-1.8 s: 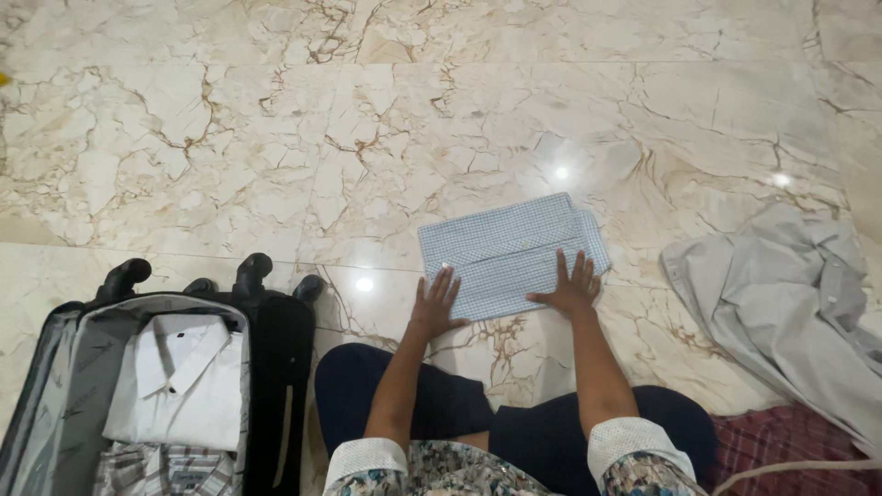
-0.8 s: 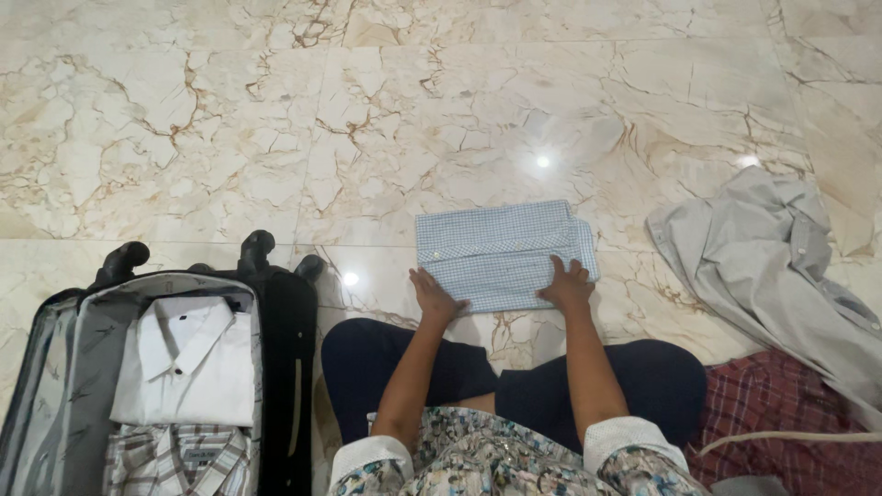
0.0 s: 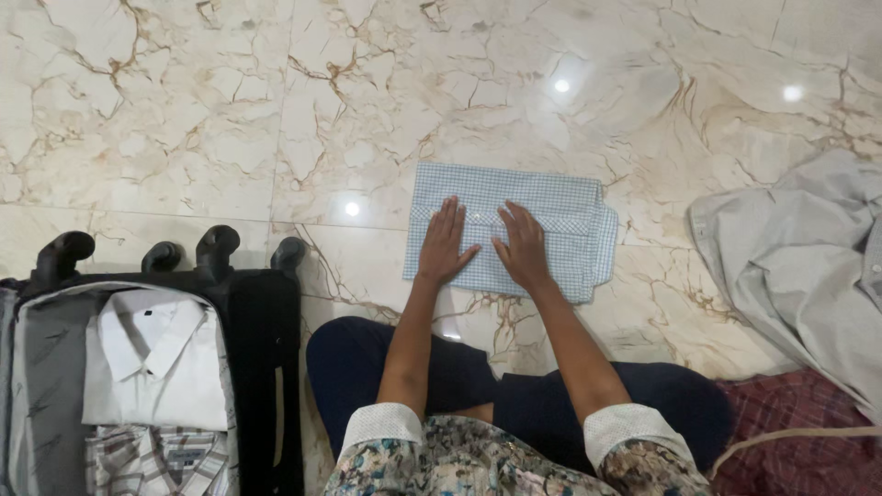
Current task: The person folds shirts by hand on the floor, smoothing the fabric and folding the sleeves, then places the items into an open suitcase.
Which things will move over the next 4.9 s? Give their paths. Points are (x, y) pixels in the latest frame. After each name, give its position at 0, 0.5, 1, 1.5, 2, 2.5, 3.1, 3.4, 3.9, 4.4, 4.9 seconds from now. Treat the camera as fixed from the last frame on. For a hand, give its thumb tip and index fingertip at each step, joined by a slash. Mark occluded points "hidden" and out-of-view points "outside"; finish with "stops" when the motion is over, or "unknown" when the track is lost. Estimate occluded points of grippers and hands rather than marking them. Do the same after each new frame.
left hand: (480, 245)/(461, 204) (476, 235)/(450, 198) (474, 226)/(471, 203) (478, 214)/(459, 171) (466, 218)/(441, 178) (466, 218)/(445, 184) (455, 230)/(431, 202) (465, 237)/(439, 206) (468, 244)/(473, 213) stops
right hand: (491, 242)/(500, 211) (474, 232)/(491, 200) (466, 214)/(484, 181) (503, 201)/(519, 164) (520, 203)/(550, 172) (503, 215)/(521, 181) (536, 211)/(556, 179) (528, 207)/(550, 177) (490, 233)/(513, 201) (491, 233)/(516, 201) (505, 233)/(534, 202)

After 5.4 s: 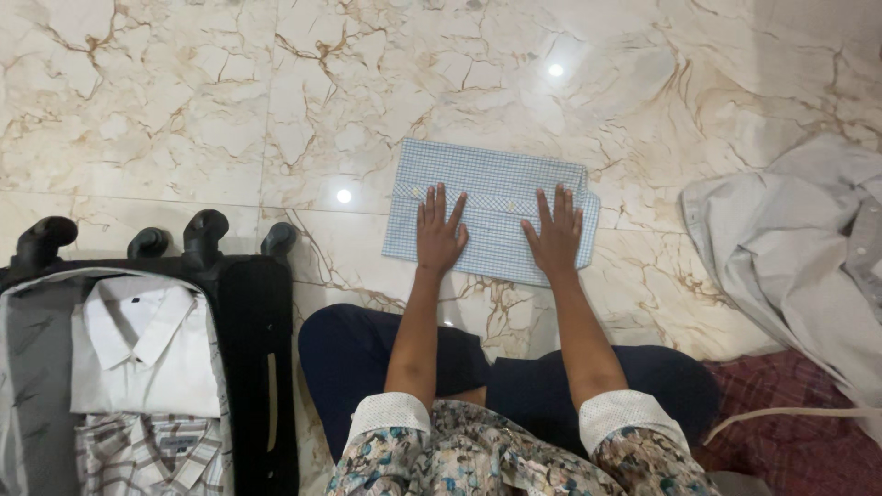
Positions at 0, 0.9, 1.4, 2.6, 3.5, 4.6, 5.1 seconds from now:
light blue checked shirt: (491, 211) (494, 208) (497, 222) (498, 244) stops
left hand: (461, 225)/(463, 193) (474, 271)/(450, 239) (462, 264)/(436, 244) (508, 258)/(501, 220) (508, 255)/(501, 217) (482, 270)/(459, 239) (465, 282)/(437, 262)
right hand: (523, 223)/(542, 191) (506, 259)/(539, 228) (504, 276)/(533, 249) (506, 216)/(510, 211) (508, 209)/(509, 209) (502, 245)/(517, 217) (542, 269)/(581, 248)

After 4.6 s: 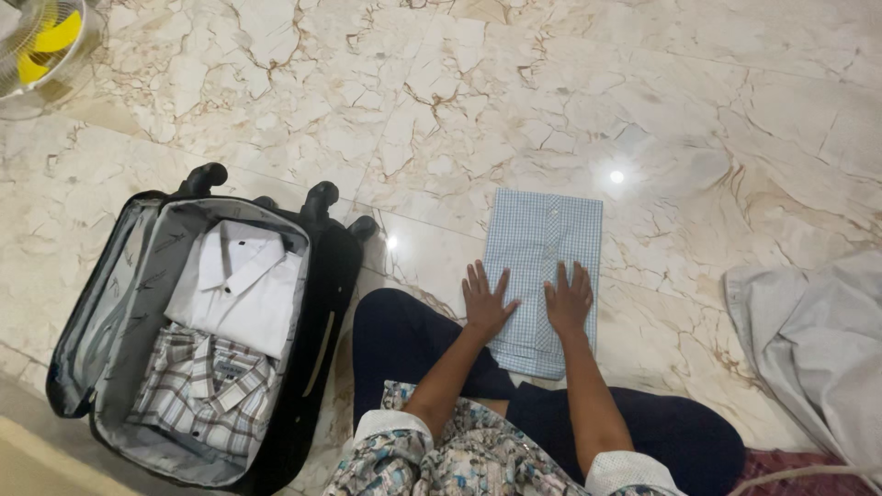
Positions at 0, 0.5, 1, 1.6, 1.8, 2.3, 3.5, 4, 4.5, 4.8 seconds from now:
light blue checked shirt: (542, 281) (542, 281) (538, 277) (542, 264) (547, 248) (549, 236) (540, 258) (534, 259) (534, 264) (529, 270)
left hand: (519, 301)/(505, 266) (500, 309)/(478, 285) (496, 302)/(482, 275) (477, 282)/(491, 280) (481, 271)/(497, 266) (504, 227)/(495, 230) (477, 255)/(477, 255) (476, 259)/(472, 258) (537, 279)/(529, 250) (537, 287)/(521, 249)
right hand: (543, 281)/(563, 258) (577, 315)/(619, 305) (567, 326)/(584, 323) (590, 310)/(581, 296) (609, 294)/(593, 284) (595, 247)/(605, 248) (593, 281)/(596, 280) (590, 275)/(592, 274) (536, 278)/(546, 255) (529, 287)/(556, 262)

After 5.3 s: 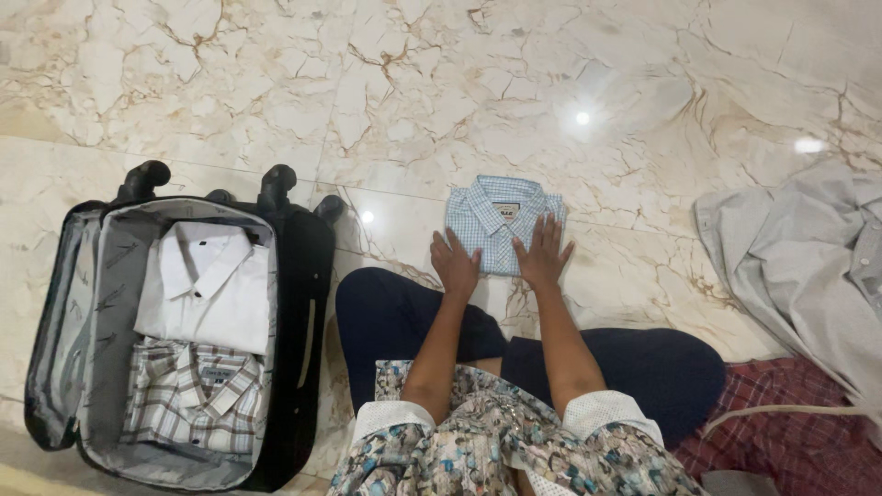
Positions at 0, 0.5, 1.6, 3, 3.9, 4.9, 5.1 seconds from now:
light blue checked shirt: (504, 226) (516, 240) (512, 255) (526, 263) (525, 250) stops
left hand: (480, 250)/(449, 225) (487, 268)/(483, 273) (485, 268)/(494, 263) (445, 242)/(455, 234) (495, 274)/(495, 253) (492, 278)/(489, 256) (487, 277)/(489, 258)
right hand: (513, 239)/(542, 216) (481, 299)/(482, 258) (499, 297)/(487, 268) (503, 307)/(492, 281) (523, 273)/(505, 302) (544, 256)/(538, 247) (555, 254)/(552, 244)

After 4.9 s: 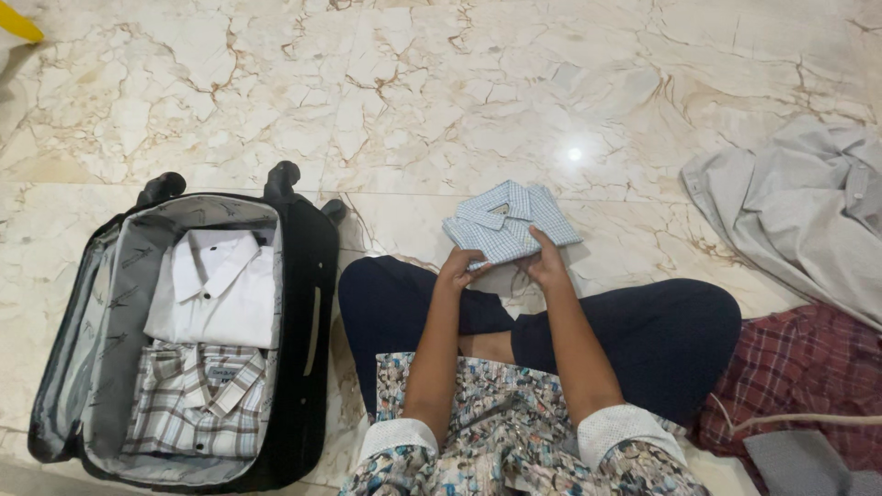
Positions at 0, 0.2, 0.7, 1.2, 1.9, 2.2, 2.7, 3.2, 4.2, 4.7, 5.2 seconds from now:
light blue checked shirt: (510, 225) (511, 224) (515, 214) (486, 217) (485, 217) (481, 218) (484, 222) (495, 231) (486, 216) (476, 215) (458, 219)
left hand: (485, 254)/(482, 238) (482, 255)/(482, 239) (449, 230)/(470, 228) (495, 235)/(508, 240) (497, 240)/(500, 244) (498, 240)/(505, 245) (507, 252)/(511, 254) (518, 265)/(517, 270) (446, 235)/(451, 239) (466, 241)/(449, 231) (440, 226)/(436, 218)
right hand: (530, 225)/(525, 224) (541, 226)/(539, 221) (556, 227)/(536, 223) (496, 235)/(513, 233) (501, 244)/(496, 248) (502, 245)/(496, 250) (504, 242)/(501, 253) (528, 234)/(522, 231) (514, 240)/(514, 233) (492, 246)/(487, 248) (475, 230)/(472, 228)

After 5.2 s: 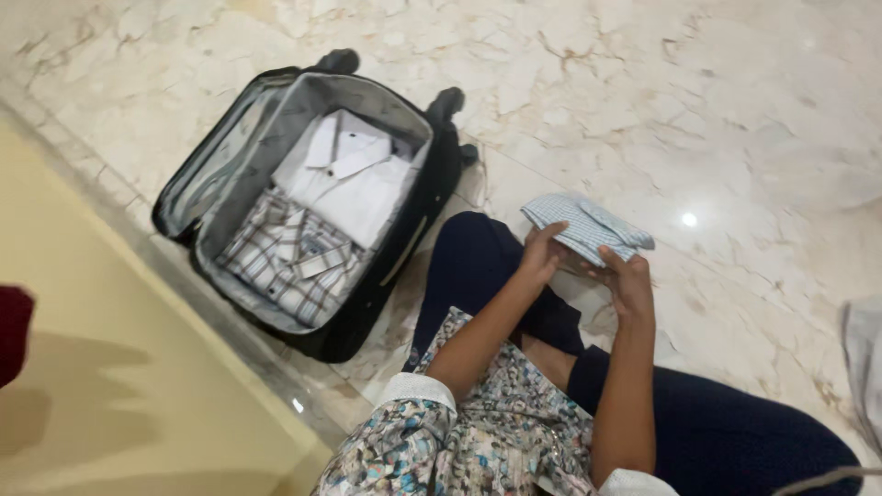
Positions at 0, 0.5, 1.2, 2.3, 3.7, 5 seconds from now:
light blue checked shirt: (587, 227) (503, 192) (438, 129) (385, 171) hidden (381, 208)
left hand: (565, 225)/(562, 214) (487, 208)/(480, 162) (349, 132)/(364, 51) (360, 182)/(342, 152) (614, 266)/(617, 263) (601, 256)/(606, 259)
right hand: (602, 248)/(598, 244) (488, 263)/(481, 252) (478, 167)/(430, 165) (443, 186)/(410, 199) outside outside

